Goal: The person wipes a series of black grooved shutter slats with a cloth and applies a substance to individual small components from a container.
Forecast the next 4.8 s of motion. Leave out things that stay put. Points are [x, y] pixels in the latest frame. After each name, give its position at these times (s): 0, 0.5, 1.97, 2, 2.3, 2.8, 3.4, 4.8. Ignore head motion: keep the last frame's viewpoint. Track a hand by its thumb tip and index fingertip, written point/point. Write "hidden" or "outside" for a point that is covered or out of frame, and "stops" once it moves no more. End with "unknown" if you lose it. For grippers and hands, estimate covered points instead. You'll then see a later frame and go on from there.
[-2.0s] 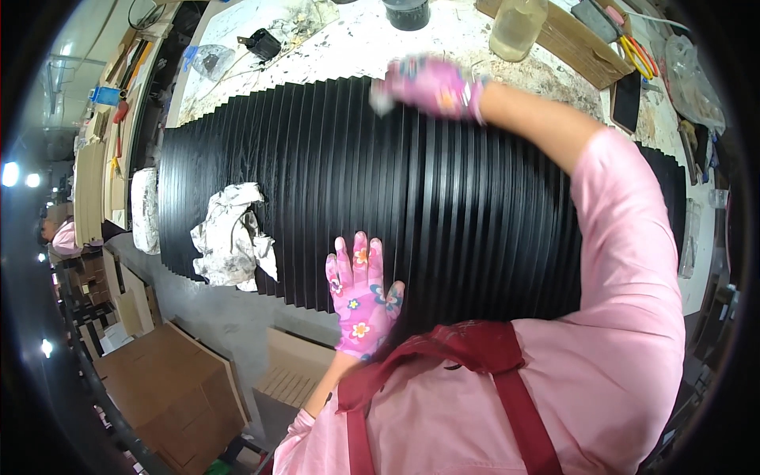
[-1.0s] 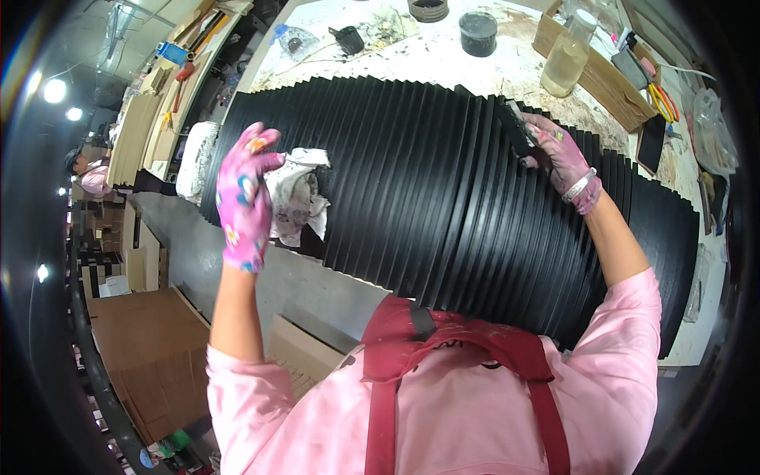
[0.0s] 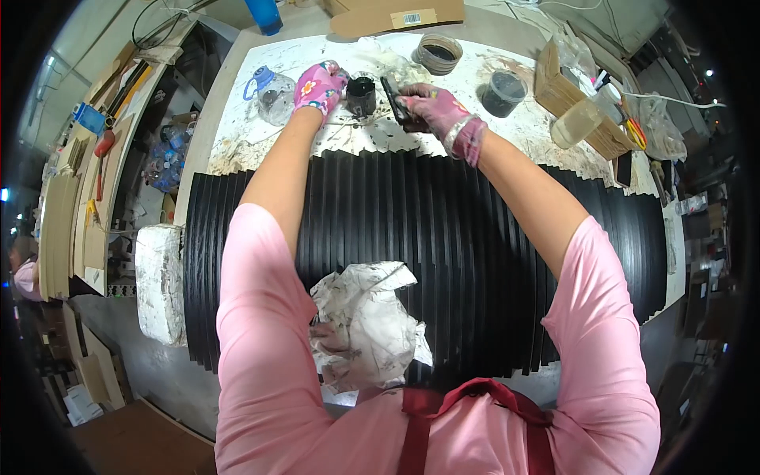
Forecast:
black-stained sponge pad: [395, 102] [369, 73] [377, 84] [376, 83] [376, 84] stops
left hand: [340, 76]/[336, 81] [324, 56]/[317, 60] [310, 67]/[306, 70] [309, 67]/[306, 70] [313, 75]/[320, 79] [328, 92]/[332, 93] [331, 93]/[335, 94] [345, 76]/[339, 76]
right hand: [392, 98]/[394, 96] [368, 82]/[377, 72] [386, 75]/[381, 79] [384, 75]/[379, 78] [390, 78]/[378, 84] [391, 76]/[380, 86] [387, 77]/[378, 88] [370, 74]/[372, 82]

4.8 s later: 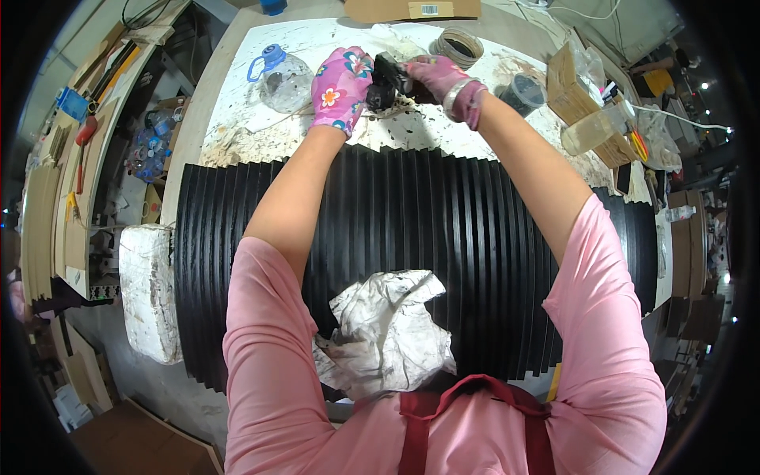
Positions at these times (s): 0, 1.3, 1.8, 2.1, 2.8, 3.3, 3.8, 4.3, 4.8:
stained white cloth: [386, 334] [386, 334] [386, 334] [386, 334] [386, 334] [386, 334] [386, 334] [378, 346] [498, 250]
black-stained sponge pad: [394, 72] [398, 52] [403, 92] [418, 82] [404, 53] [388, 69] [522, 129] [610, 240] [590, 185]
left hand: [370, 62]/[362, 62] [386, 71]/[390, 64] [380, 62]/[371, 62] [388, 64]/[381, 62] [384, 69]/[384, 67] [377, 64]/[373, 63] [343, 83]/[336, 54] [369, 343]/[359, 294] [492, 236]/[489, 199]
right hand: [396, 64]/[396, 71] [398, 52]/[401, 55] [420, 81]/[410, 88] [423, 68]/[417, 75] [407, 49]/[403, 53] [388, 64]/[392, 70] [541, 133]/[526, 131] [619, 245]/[614, 238] [591, 193]/[591, 181]

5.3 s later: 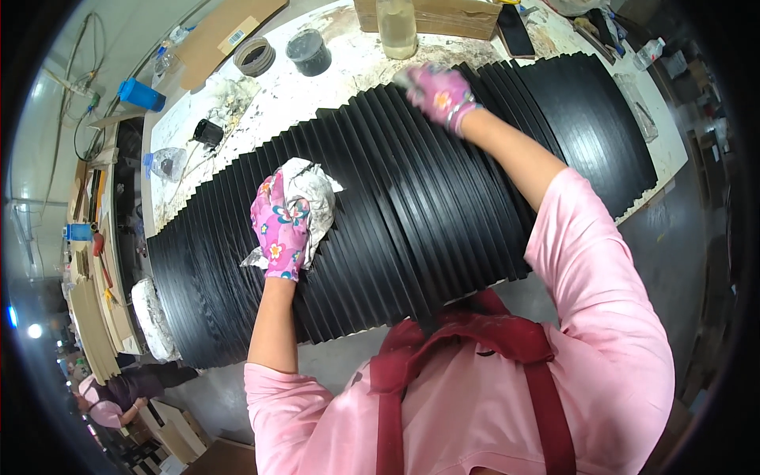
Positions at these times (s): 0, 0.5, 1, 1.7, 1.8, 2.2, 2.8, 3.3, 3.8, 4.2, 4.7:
stained white cloth: [305, 207] [302, 211] [300, 207] [294, 181] [290, 188] [291, 186] [294, 180] [285, 183] [344, 175] stops
black-stained sponge pad: [406, 81] [385, 229] [411, 266] [356, 108] [341, 151] [336, 122] [373, 198] [398, 252] [479, 88] [446, 83] [390, 160]
left hand: [304, 201]/[280, 172] [300, 201]/[276, 174] [294, 192]/[276, 168] [282, 169]/[264, 152] [279, 175]/[260, 158] [282, 173]/[263, 155] [281, 165]/[262, 150] [274, 165]/[259, 145] [352, 168]/[323, 135] [349, 171]/[318, 142] [346, 174]/[316, 143]
right hand: [404, 83]/[417, 91] [405, 231]/[400, 229] [430, 273]/[419, 257] [359, 116]/[355, 117] [357, 156]/[358, 153] [351, 129]/[350, 119] [393, 222]/[385, 204] [422, 267]/[409, 249] [475, 103]/[483, 91] [447, 101]/[443, 90] [407, 159]/[397, 141]

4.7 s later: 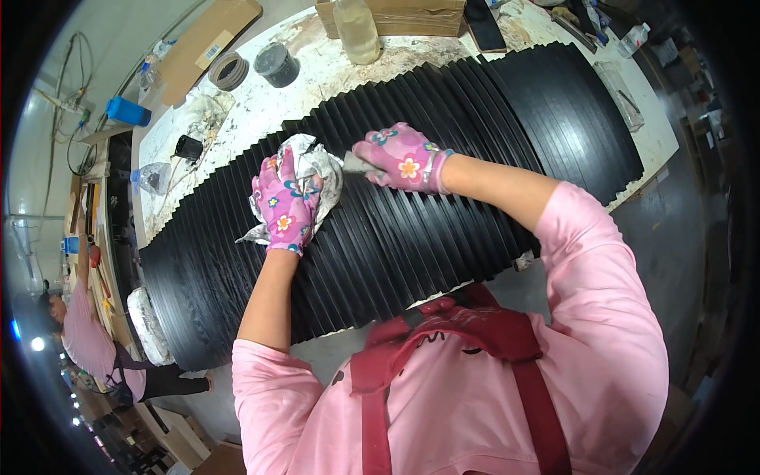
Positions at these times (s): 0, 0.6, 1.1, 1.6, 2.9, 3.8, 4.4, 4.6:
stained white cloth: [309, 182] [314, 179] [312, 177] [315, 178] [350, 173] [364, 152] [380, 133] [374, 140]
black-stained sponge pad: [357, 163] [432, 87] [423, 141] [387, 291] [437, 75] [439, 139] [483, 146] [430, 289]
left hand: [316, 179]/[286, 150] [322, 171]/[291, 144] [319, 171]/[289, 145] [318, 168]/[288, 141] [347, 169]/[330, 139] [369, 145]/[346, 113] [384, 125]/[360, 94] [381, 128]/[355, 97]
right hand: [374, 162]/[365, 143] [425, 114]/[428, 99] [429, 165]/[431, 152] [409, 279]/[400, 262] [440, 90]/[433, 84] [459, 142]/[445, 120] [479, 171]/[481, 152] [449, 278]/[436, 255]

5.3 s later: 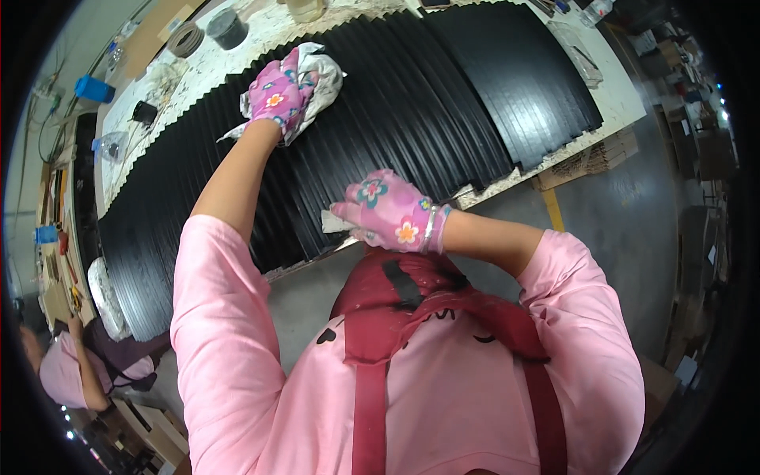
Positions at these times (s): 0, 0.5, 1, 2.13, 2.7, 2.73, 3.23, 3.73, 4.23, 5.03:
stained white cloth: [311, 85] [311, 88] [306, 78] [335, 65] [341, 62] [345, 61] [346, 55] [339, 57] [339, 56] [434, 179]
black-stained sponge pad: [337, 221] [374, 147] [404, 52] [409, 77] [448, 117] [465, 96] [444, 70] [486, 120] [526, 149] [462, 74]
left hand: [316, 76]/[294, 52] [315, 76]/[295, 51] [309, 60]/[292, 38] [338, 52]/[321, 33] [345, 44]/[329, 23] [347, 42]/[331, 22] [347, 41]/[331, 20] [343, 40]/[327, 23] [341, 42]/[326, 22] [476, 186]/[496, 171]
right hand: [359, 208]/[351, 191] [390, 154]/[382, 125] [420, 68]/[411, 55] [421, 85]/[419, 78] [460, 140]/[461, 118] [473, 114]/[477, 92] [450, 80]/[452, 70] [487, 136]/[494, 116] [531, 164]/[532, 146] [473, 74]/[456, 75]

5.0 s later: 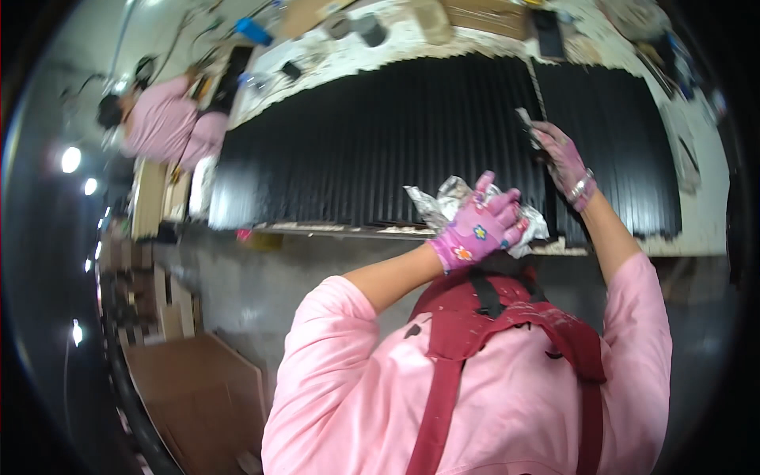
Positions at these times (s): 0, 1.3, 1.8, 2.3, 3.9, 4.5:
stained white cloth: [465, 211] [408, 173] [403, 162] stops
black-stained sponge pad: [527, 127] [499, 108] [518, 111] [471, 98] [525, 98] [521, 84]
left hand: [504, 232]/[525, 225] [412, 167]/[401, 139] [494, 205]/[450, 161] [538, 240]/[502, 210] [553, 255]/[551, 216] [548, 252]/[550, 216]
right hand: [533, 128]/[525, 127] [505, 123]/[504, 108] [532, 125]/[518, 102] [490, 109]/[476, 101] [540, 106]/[528, 91] [528, 88]/[520, 73]

